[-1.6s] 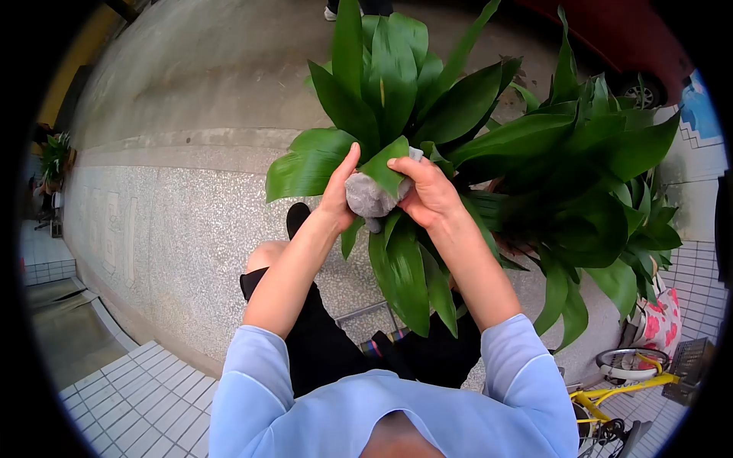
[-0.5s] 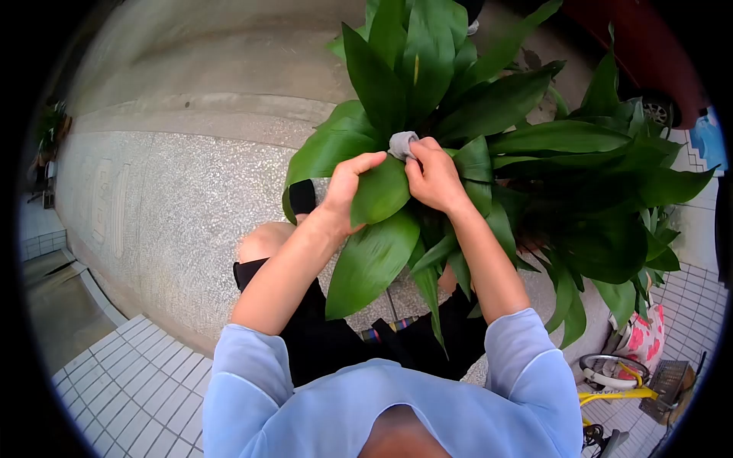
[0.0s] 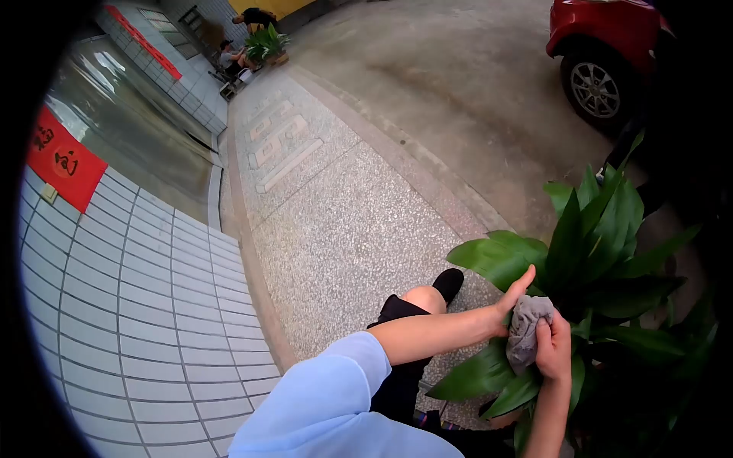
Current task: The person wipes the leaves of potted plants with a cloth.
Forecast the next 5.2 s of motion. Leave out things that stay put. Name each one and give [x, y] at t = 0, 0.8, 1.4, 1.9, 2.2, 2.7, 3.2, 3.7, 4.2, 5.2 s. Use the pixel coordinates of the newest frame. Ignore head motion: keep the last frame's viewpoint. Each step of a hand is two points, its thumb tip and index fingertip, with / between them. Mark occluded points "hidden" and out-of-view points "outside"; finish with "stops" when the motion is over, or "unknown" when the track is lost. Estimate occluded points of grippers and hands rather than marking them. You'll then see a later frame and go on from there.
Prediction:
gray cloth: [528, 326] [579, 304] [549, 315] [555, 321] [547, 293] [565, 300] [539, 316] [539, 300] [548, 311] [566, 317]
left hand: [532, 265]/[545, 300] [532, 231]/[578, 250] [528, 328]/[574, 304] [534, 312]/[561, 295] [542, 273]/[555, 261] [538, 301]/[555, 289] [536, 309]/[560, 289] [540, 268]/[549, 267] [542, 284]/[552, 283] [543, 310]/[563, 288]
right hand: [538, 321]/[529, 309] [611, 327]/[604, 295] [566, 333]/[563, 307] [581, 319]/[574, 314] [540, 324]/[563, 308] [586, 300]/[577, 286] [552, 314]/[566, 300] [560, 324]/[566, 317] [535, 331]/[601, 270] [578, 340]/[585, 309]

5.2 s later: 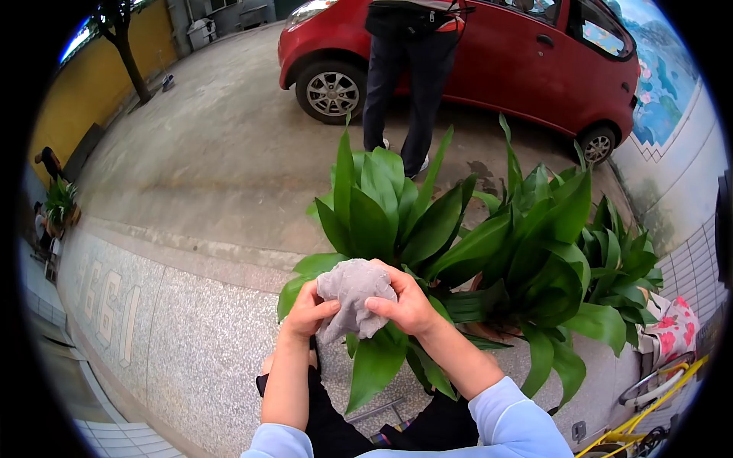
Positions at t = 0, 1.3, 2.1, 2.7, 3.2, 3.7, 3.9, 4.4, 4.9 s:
gray cloth: [355, 297] [355, 284] [501, 226] [449, 231] [436, 237] [384, 250] [359, 276] [355, 270] [349, 262]
left hand: [336, 306]/[347, 277] [317, 279]/[330, 264] [298, 249]/[301, 238] [375, 243]/[351, 225] [389, 253]/[379, 238] [348, 252]/[354, 250] [326, 256]/[345, 256] [325, 254]/[339, 244] [311, 259]/[353, 251]
right hand: [367, 306]/[357, 282] [394, 272]/[370, 260] [544, 278]/[528, 225] [465, 244]/[461, 216] [444, 240]/[441, 224] [379, 264]/[384, 249] [358, 293]/[362, 273] [354, 279]/[353, 266] [342, 289]/[343, 266]

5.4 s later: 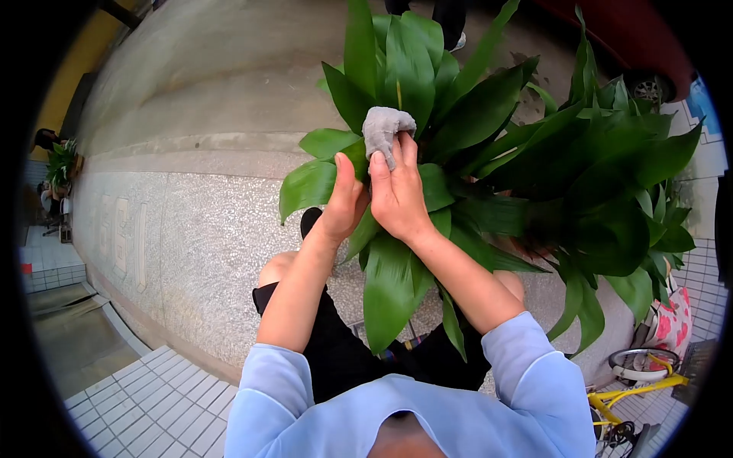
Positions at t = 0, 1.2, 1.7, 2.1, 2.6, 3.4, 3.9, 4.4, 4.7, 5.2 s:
gray cloth: [386, 129] [432, 155] [430, 146] [418, 146] [425, 146] [403, 177] [375, 182] [423, 153] [406, 198] [383, 250]
left hand: [329, 151]/[383, 135] [385, 176]/[382, 126] [404, 188]/[374, 133] [410, 193]/[391, 139] [409, 223]/[420, 204] [393, 215]/[393, 202] [394, 192]/[320, 124] [404, 180]/[337, 108] [357, 129]/[300, 104] [378, 121]/[357, 110]
right hand: [377, 158]/[384, 126] [429, 158]/[423, 137] [414, 166]/[420, 121] [398, 166]/[407, 127] [437, 172]/[424, 151] [416, 154]/[396, 180] [373, 240]/[359, 179] [404, 174]/[404, 155] [404, 229]/[400, 202] [398, 273]/[397, 254]

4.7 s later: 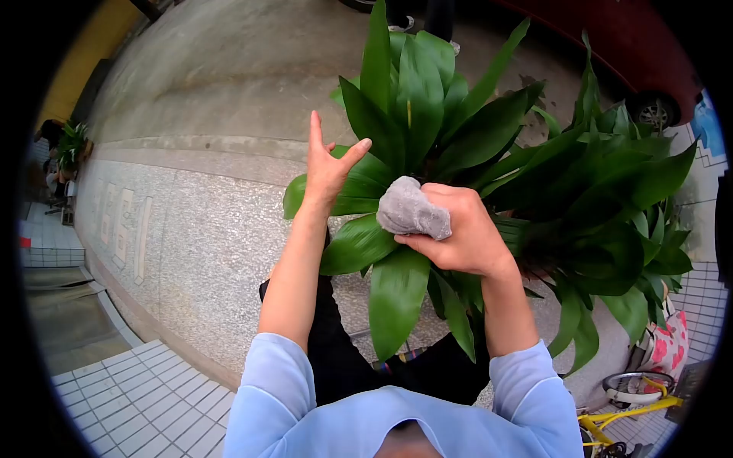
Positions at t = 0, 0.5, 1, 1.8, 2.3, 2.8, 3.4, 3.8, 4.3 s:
gray cloth: [411, 211] [385, 260] [383, 256] [331, 232] [346, 164] [377, 176] [385, 167] [408, 164] [412, 180]
left hand: [368, 144]/[315, 115] [388, 137]/[369, 125] [353, 129]/[372, 132] [373, 172]/[386, 179] [334, 156]/[363, 151] [340, 155]/[365, 141] [418, 211]/[409, 162] [421, 221]/[394, 154] [417, 219]/[382, 140]
right hand: [407, 240]/[405, 214] [399, 283]/[399, 265] [392, 283]/[392, 262] [334, 247]/[325, 228] [348, 207]/[349, 170] [375, 194]/[374, 173] [415, 149]/[397, 151] [399, 164]/[390, 157] [403, 176]/[396, 159]

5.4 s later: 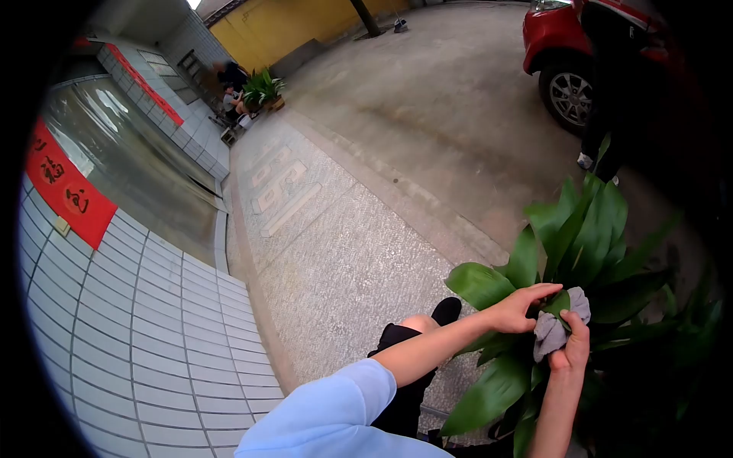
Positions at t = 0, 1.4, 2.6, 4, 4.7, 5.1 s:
gray cloth: [559, 323] [550, 324] [550, 326] [548, 326] [559, 316] [567, 303]
left hand: [538, 326]/[561, 285] [540, 321]/[552, 285] [542, 320]/[553, 286] [546, 320]/[557, 286] [538, 306]/[549, 289] [541, 289]/[544, 295]
right hand: [563, 313]/[563, 298] [552, 311]/[552, 297] [553, 312]/[552, 297] [553, 316]/[557, 300] [560, 310]/[567, 287] [563, 308]/[579, 290]

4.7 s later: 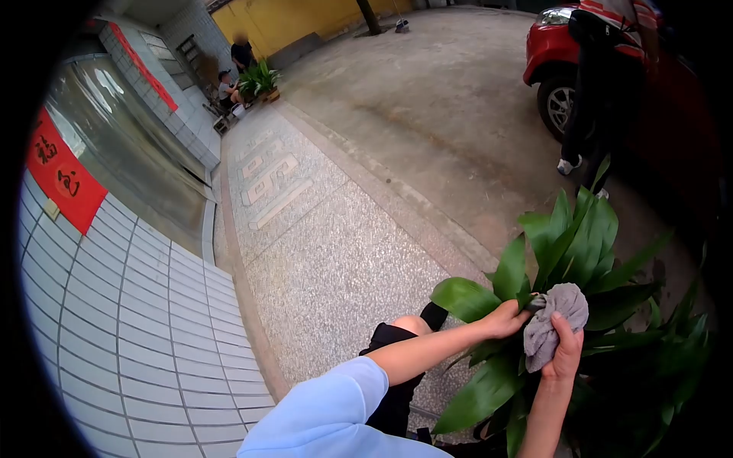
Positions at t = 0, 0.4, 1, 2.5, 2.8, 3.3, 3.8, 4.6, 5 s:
gray cloth: [554, 322] [562, 309] [529, 302] [513, 310] [520, 316] [525, 331] [516, 337] [521, 311] [524, 311]
left hand: [532, 311]/[543, 296] [535, 296]/[537, 301] [517, 278]/[537, 284] [530, 341]/[540, 331] [531, 357]/[540, 346] [506, 279]/[511, 299] [530, 283]/[539, 308] [509, 334]/[524, 318] [516, 290]/[535, 306]
right hand: [556, 315]/[563, 294] [559, 314]/[574, 298] [516, 320]/[530, 299] [541, 311]/[538, 315] [541, 315]/[538, 310] [538, 312]/[537, 309] [524, 321]/[522, 313] [516, 324]/[524, 309] [512, 329]/[523, 312]

